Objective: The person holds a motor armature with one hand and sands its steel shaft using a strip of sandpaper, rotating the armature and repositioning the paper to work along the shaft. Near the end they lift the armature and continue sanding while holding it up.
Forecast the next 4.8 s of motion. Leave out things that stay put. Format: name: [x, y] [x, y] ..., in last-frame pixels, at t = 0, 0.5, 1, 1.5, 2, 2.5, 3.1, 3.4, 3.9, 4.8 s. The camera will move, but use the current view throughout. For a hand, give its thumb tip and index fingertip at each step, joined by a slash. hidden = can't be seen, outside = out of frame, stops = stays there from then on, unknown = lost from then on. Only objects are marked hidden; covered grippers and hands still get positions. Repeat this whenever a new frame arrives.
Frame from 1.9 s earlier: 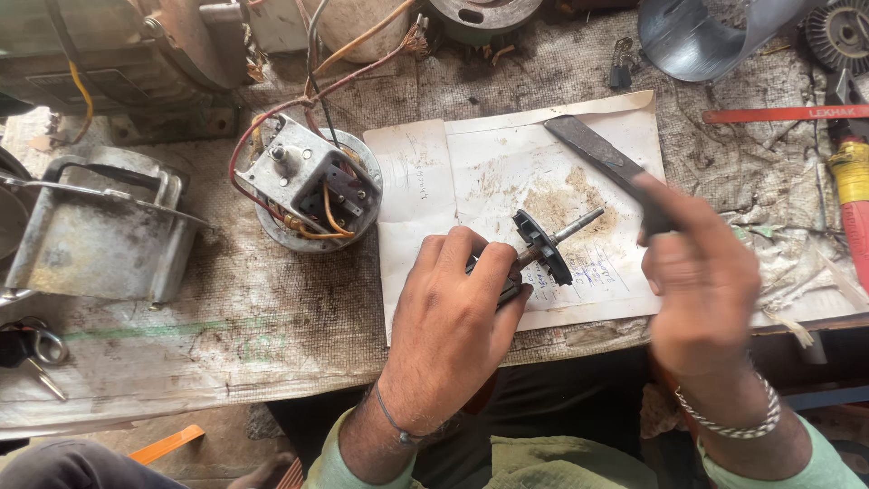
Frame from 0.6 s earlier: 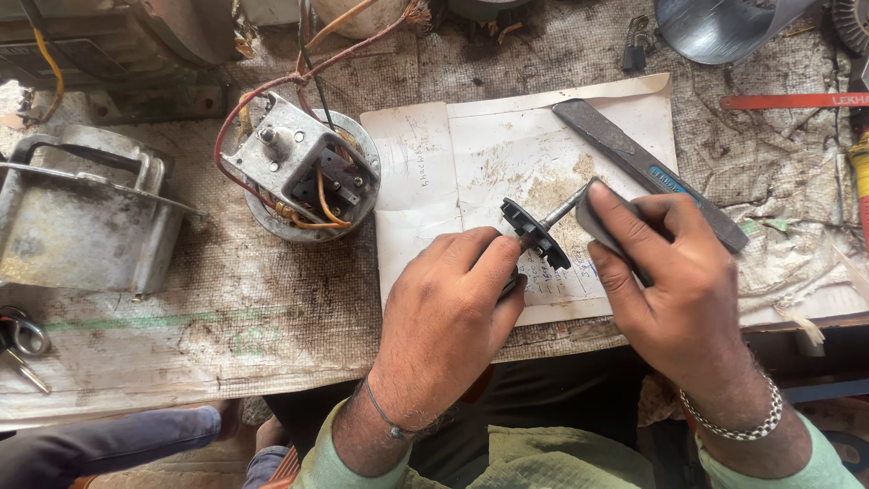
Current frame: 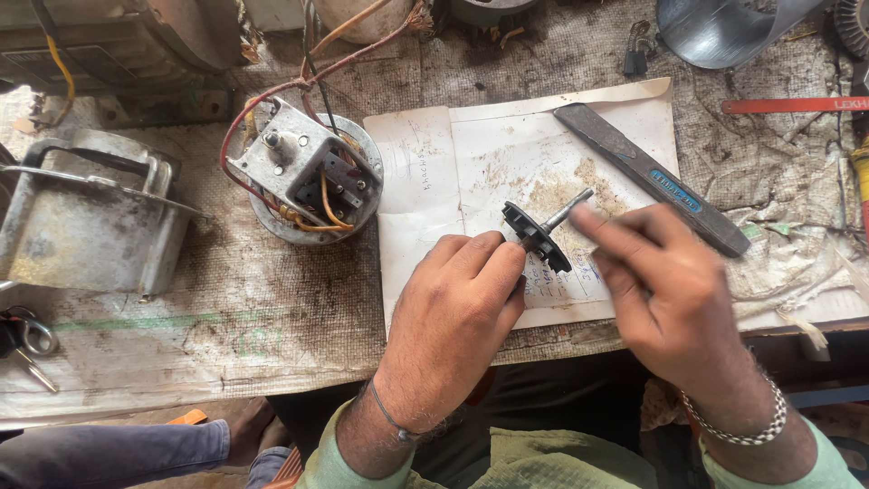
motor armature with black fan and steel shaft: [531, 240] [530, 243] [530, 246] [530, 245] [530, 246] [529, 246] [529, 244] [526, 244] [525, 242] [511, 228]
dark folded sandpaper strip: [599, 240] [600, 233] [588, 246] [590, 247] [603, 231] [580, 255] [584, 256] [601, 234] [590, 247] [631, 238]
left hand: [520, 293]/[516, 260] [511, 299]/[518, 267] [510, 298]/[515, 272] [506, 300]/[515, 271] [507, 300]/[513, 274] [508, 299]/[514, 271] [512, 296]/[510, 266] [514, 288]/[503, 258] [517, 284]/[499, 250] [503, 268]/[487, 226]
right hand: [601, 254]/[577, 211] [607, 246]/[591, 203] [591, 266]/[570, 223] [591, 264]/[569, 223] [610, 245]/[597, 203] [583, 271]/[563, 227] [588, 272]/[560, 223] [595, 256]/[582, 212] [592, 267]/[573, 217] [617, 244]/[610, 203]

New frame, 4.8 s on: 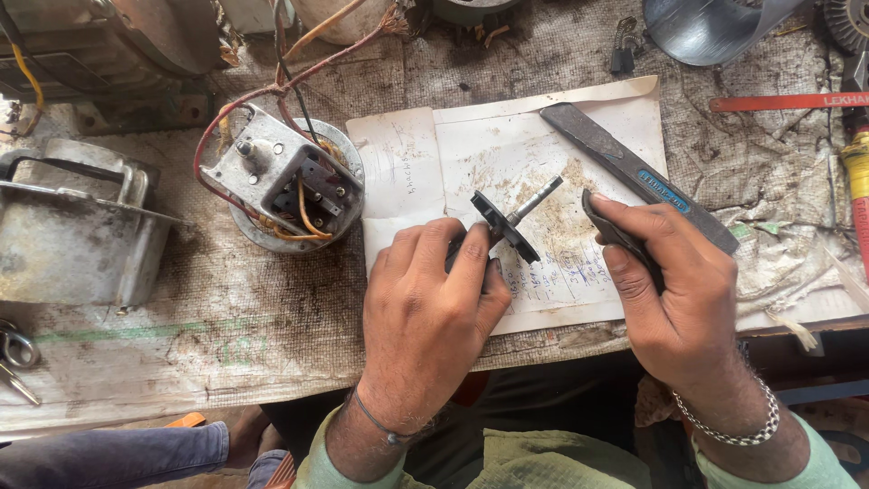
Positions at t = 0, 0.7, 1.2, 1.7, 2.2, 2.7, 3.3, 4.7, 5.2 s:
motor armature with black fan and steel shaft: [501, 230] [515, 245] stops
dark folded sandpaper strip: [622, 238] [628, 230] [579, 260] [581, 260] [587, 241] [589, 252] [588, 238] [624, 235] [685, 221]
left hand: [493, 270]/[476, 228] [503, 282]/[495, 239] [502, 279]/[496, 238] [502, 279]/[494, 239] [504, 282]/[496, 238] [504, 286]/[497, 240] [504, 293]/[494, 236] [505, 289]/[496, 262] [507, 289]/[498, 259]
right hand: [607, 244]/[600, 203] [614, 239]/[614, 196] [570, 285]/[558, 237] [579, 277]/[555, 235] [594, 256]/[580, 219] [584, 263]/[564, 227] [595, 256]/[581, 219] [610, 238]/[606, 205] [719, 213]/[703, 186]

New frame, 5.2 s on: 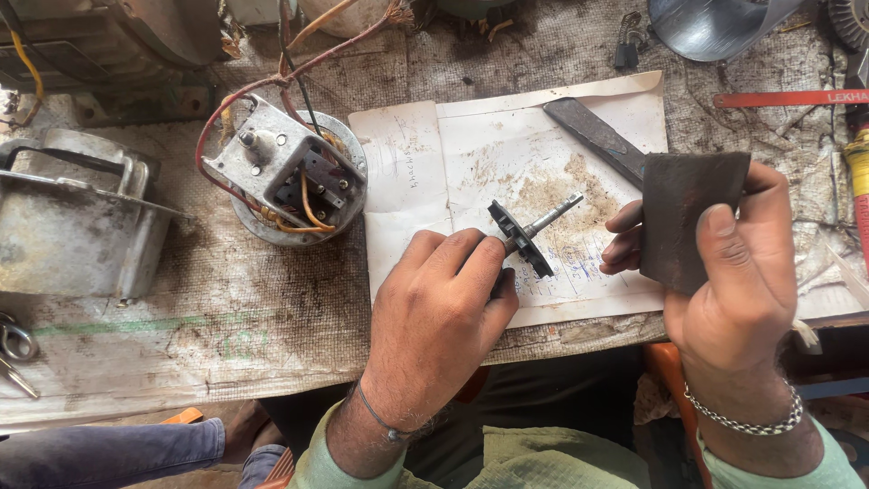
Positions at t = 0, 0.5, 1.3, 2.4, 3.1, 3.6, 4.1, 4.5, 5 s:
dark folded sandpaper strip: [687, 217] [681, 219] [585, 227] [579, 236] [571, 235] [568, 233] [565, 233] [562, 231] [563, 221]
right hand: [721, 209]/[705, 183] [717, 221]/[701, 185] [571, 272]/[585, 224] [575, 273]/[572, 227] [571, 275]/[556, 234] [570, 274]/[556, 232] [577, 269]/[557, 233] [571, 274]/[555, 234] [573, 263]/[555, 227]

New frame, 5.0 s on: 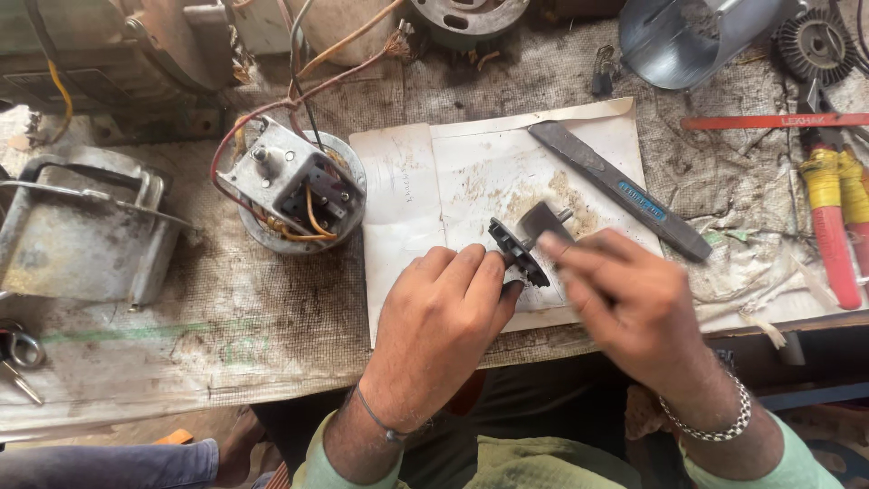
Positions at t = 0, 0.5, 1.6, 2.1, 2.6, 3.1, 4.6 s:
dark folded sandpaper strip: [551, 235] [580, 226] [564, 244] [557, 243] [556, 229] [578, 222] [571, 228]
right hand: [562, 275]/[544, 241] [583, 251]/[574, 216] [568, 276]/[552, 242] [561, 279]/[545, 243] [567, 268]/[551, 234] [586, 247]/[574, 217] [579, 261]/[565, 234]

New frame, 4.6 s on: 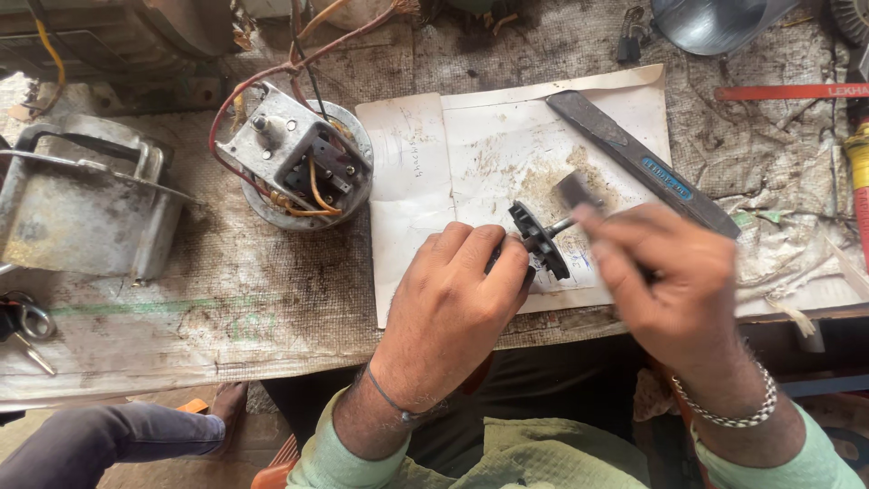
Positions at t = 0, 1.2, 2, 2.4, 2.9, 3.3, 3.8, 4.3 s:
dark folded sandpaper strip: [587, 206] [698, 204] [618, 199] [606, 204] [655, 189] [617, 196] stops
left hand: [520, 285]/[512, 257] [509, 292]/[504, 229] [530, 285]/[517, 237] [529, 282]/[516, 237] [522, 277]/[502, 236] [520, 268]/[501, 240] [528, 270]/[501, 258] [533, 280]/[498, 273]
right hand: [594, 241]/[579, 213] [735, 215]/[693, 183] [607, 227]/[609, 185] [593, 235]/[592, 191] [657, 215]/[662, 165] [597, 229]/[604, 180] [602, 224]/[592, 183] [601, 222]/[593, 184]

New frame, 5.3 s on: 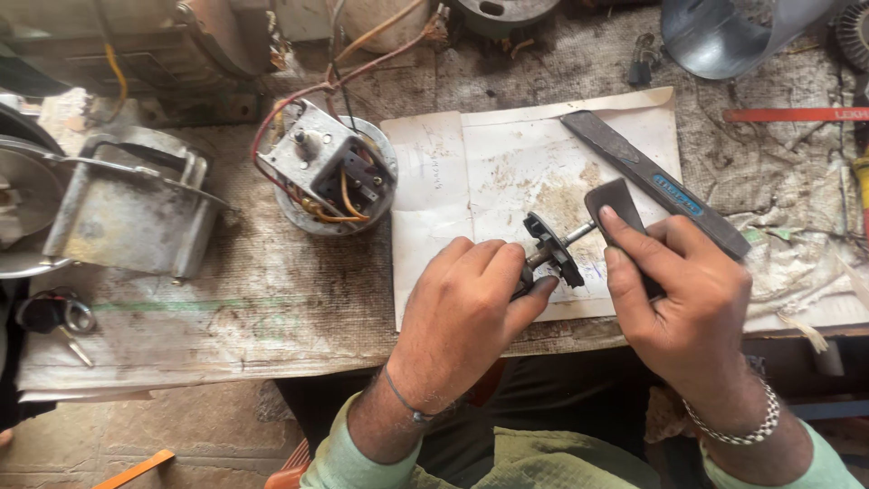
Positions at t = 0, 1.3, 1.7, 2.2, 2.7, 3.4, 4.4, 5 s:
dark folded sandpaper strip: [622, 225] [605, 230] [604, 238] [627, 220] [610, 225] [592, 234] [610, 224] [609, 226]
left hand: [550, 290]/[514, 280] [544, 290]/[515, 267] [546, 292]/[516, 269] [549, 291]/[517, 268] [549, 289]/[517, 266] [542, 282]/[511, 260] [550, 287]/[519, 260] [552, 293]/[527, 236]
right hand: [623, 245]/[616, 208] [603, 255]/[590, 216] [600, 269]/[584, 230] [628, 241]/[618, 203] [611, 253]/[599, 214] [592, 265]/[578, 228] [608, 254]/[594, 216] [608, 253]/[597, 214]

